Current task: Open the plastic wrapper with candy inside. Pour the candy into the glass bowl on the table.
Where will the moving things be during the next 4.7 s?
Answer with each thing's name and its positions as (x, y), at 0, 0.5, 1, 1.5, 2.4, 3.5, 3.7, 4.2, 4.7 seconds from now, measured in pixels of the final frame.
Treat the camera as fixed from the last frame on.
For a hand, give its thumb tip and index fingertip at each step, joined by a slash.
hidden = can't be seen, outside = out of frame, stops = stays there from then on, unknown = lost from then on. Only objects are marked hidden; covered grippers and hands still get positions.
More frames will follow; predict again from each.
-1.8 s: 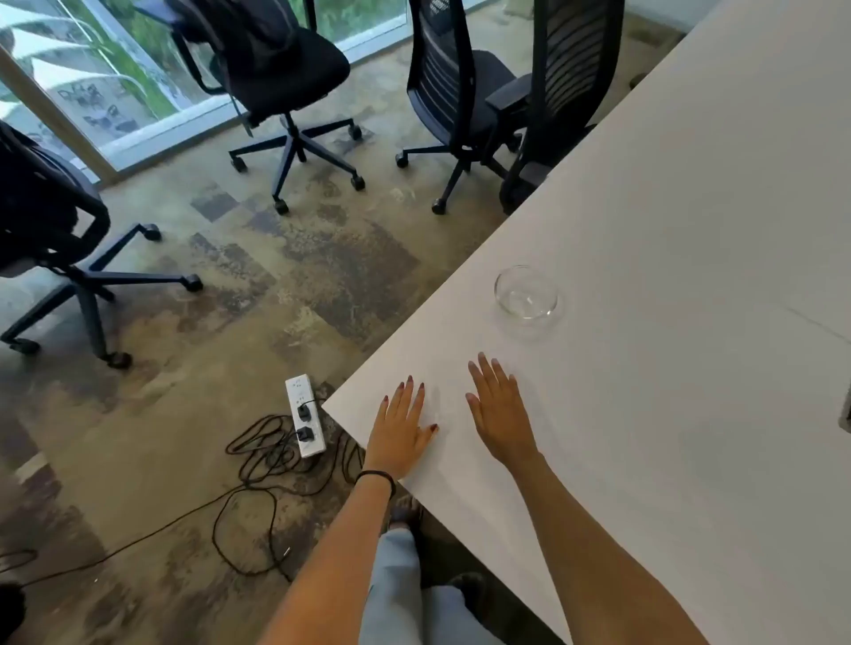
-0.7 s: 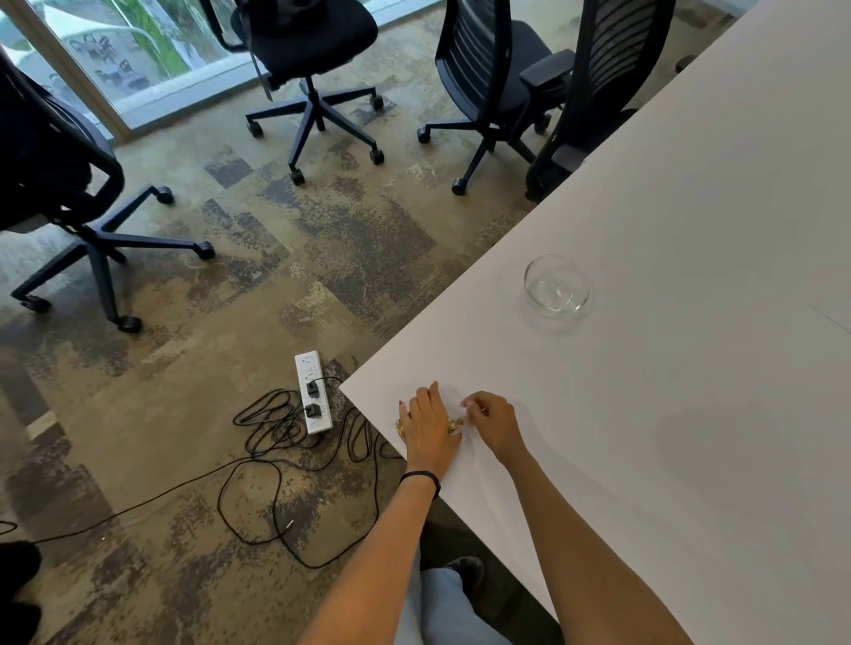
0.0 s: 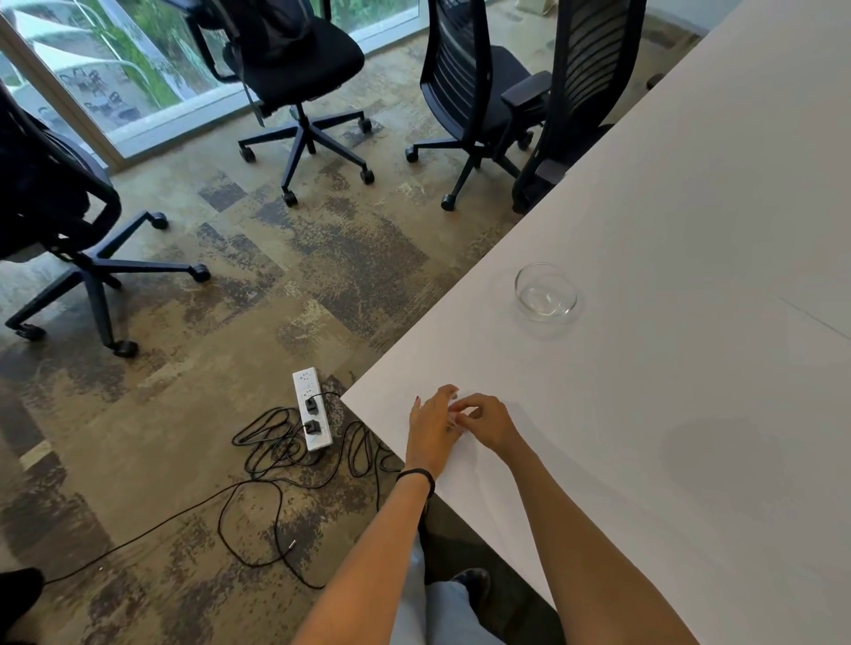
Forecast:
clear plastic wrapper: (456, 419) (458, 415) (477, 424) (488, 415) (490, 406) (494, 367) (519, 354) (566, 314) (559, 311)
gold and orange candies: (452, 427) (451, 422) (469, 439) hidden hidden (492, 375) (522, 368) (562, 322) (558, 317)
left hand: (460, 419)/(457, 390) (475, 423)/(453, 378) (475, 410)/(471, 410) (487, 392)/(480, 408) (481, 392)/(484, 402) (474, 344)/(475, 357) (487, 327)/(492, 334) (550, 284)/(569, 303) (542, 281)/(573, 307)
right hand: (452, 413)/(448, 410) (470, 408)/(465, 418) (487, 402)/(478, 415) (492, 400)/(488, 416) (499, 395)/(492, 405) (515, 370)/(515, 372) (539, 328)/(535, 343) (590, 272)/(582, 287) (585, 293)/(582, 289)

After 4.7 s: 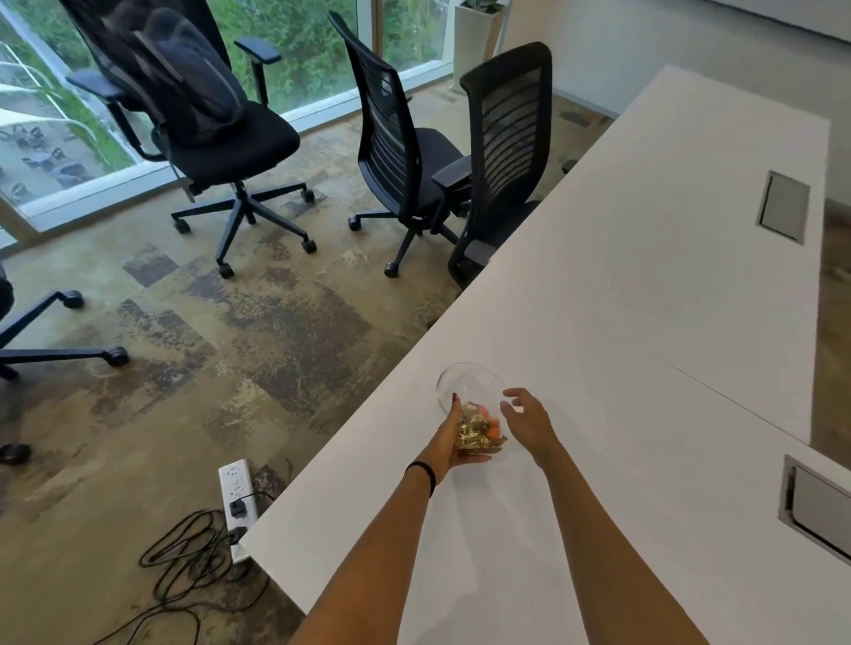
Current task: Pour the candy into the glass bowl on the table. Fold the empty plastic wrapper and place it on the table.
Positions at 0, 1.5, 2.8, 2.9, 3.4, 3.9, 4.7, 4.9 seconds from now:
clear plastic wrapper: (479, 426) (477, 382) (494, 396) (497, 403) (426, 494) (372, 542) (352, 540) (360, 531)
gold and orange candies: (479, 431) (468, 391) hidden hidden (462, 402) stops
left hand: (459, 395)/(493, 418) (469, 372)/(471, 366) (481, 395)/(485, 368) (481, 404)/(487, 380) (425, 467)/(433, 460) (348, 525)/(359, 521) (337, 500)/(350, 478) (354, 472)/(368, 455)
right hand: (504, 403)/(503, 395) (504, 383)/(505, 377) (537, 411)/(519, 397) (545, 416)/(527, 397) (457, 467)/(452, 454) (399, 527)/(390, 517) (467, 462)/(468, 444) (486, 443)/(493, 426)

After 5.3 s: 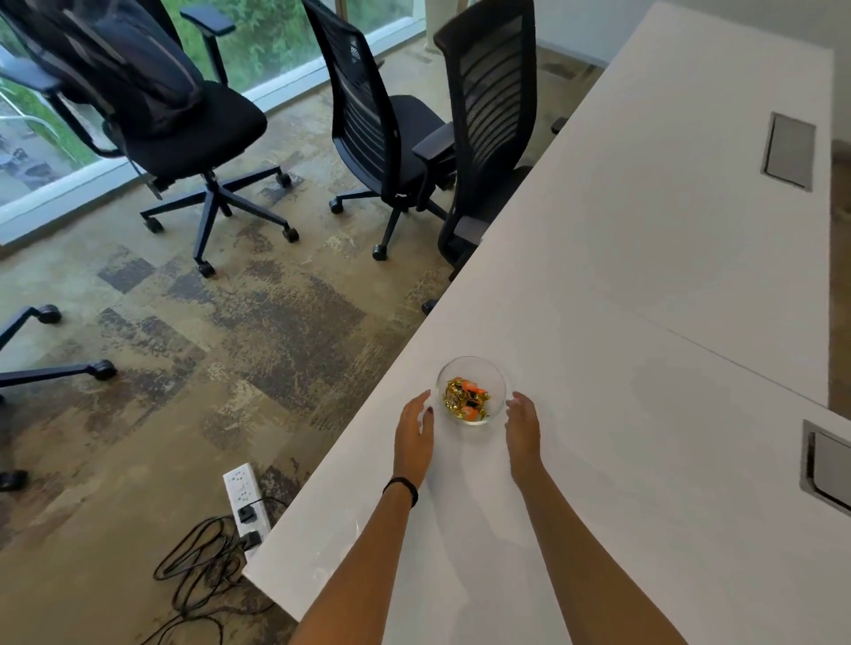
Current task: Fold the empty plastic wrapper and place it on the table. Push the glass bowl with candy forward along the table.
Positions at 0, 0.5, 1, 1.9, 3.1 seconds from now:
gold and orange candies: (465, 399) (466, 398) (466, 399) (539, 391) (767, 534)
small glass bowl: (472, 391) (471, 393) (471, 394) (545, 385) (768, 527)
left hand: (430, 408)/(429, 393) (444, 373)/(452, 366) (434, 377)/(458, 371) (509, 359)/(530, 357) (744, 488)/(757, 492)
right hand: (514, 406)/(508, 396) (501, 384)/(489, 377) (506, 385)/(485, 375) (592, 381)/(569, 364) (821, 539)/(808, 517)

